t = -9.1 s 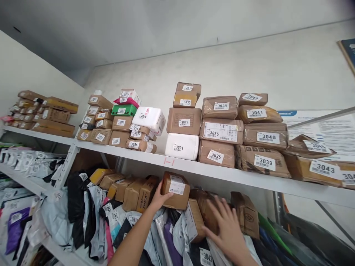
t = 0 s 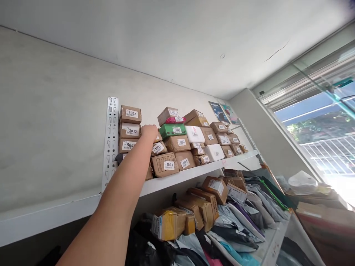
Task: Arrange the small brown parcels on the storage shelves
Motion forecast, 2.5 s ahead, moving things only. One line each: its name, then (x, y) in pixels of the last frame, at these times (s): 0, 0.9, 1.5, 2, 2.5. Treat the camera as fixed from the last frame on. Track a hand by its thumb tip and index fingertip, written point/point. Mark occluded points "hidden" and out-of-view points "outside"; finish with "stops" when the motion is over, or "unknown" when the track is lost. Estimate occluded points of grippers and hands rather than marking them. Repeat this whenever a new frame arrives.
slim brown parcel with number label: (150, 129) (155, 126) (156, 125) (154, 128) (154, 128)
left hand: (154, 131)/(153, 129) (148, 129)/(153, 124) (160, 122)/(158, 117) (159, 116)/(157, 112) (178, 116)/(171, 107)

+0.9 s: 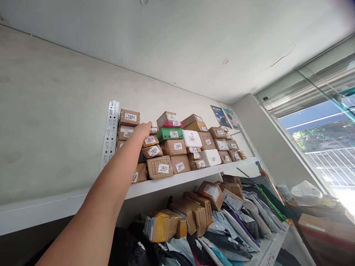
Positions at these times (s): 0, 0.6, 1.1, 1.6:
left hand: (145, 132)/(150, 128) (156, 126)/(155, 121) (155, 121)/(154, 117) (176, 121)/(169, 112)

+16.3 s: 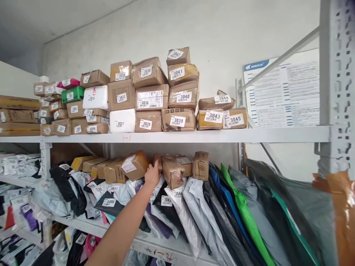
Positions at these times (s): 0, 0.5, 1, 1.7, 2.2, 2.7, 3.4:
small brown parcel labelled 3044: (217, 100) (217, 100) (217, 100) (209, 103) (214, 84) (184, 72) (147, 58)
left hand: (159, 173)/(156, 160) (159, 168)/(158, 157) (155, 167)/(156, 158) (171, 159)/(174, 156) (133, 162)/(135, 161) (128, 145)/(126, 132) (134, 143)/(125, 131)

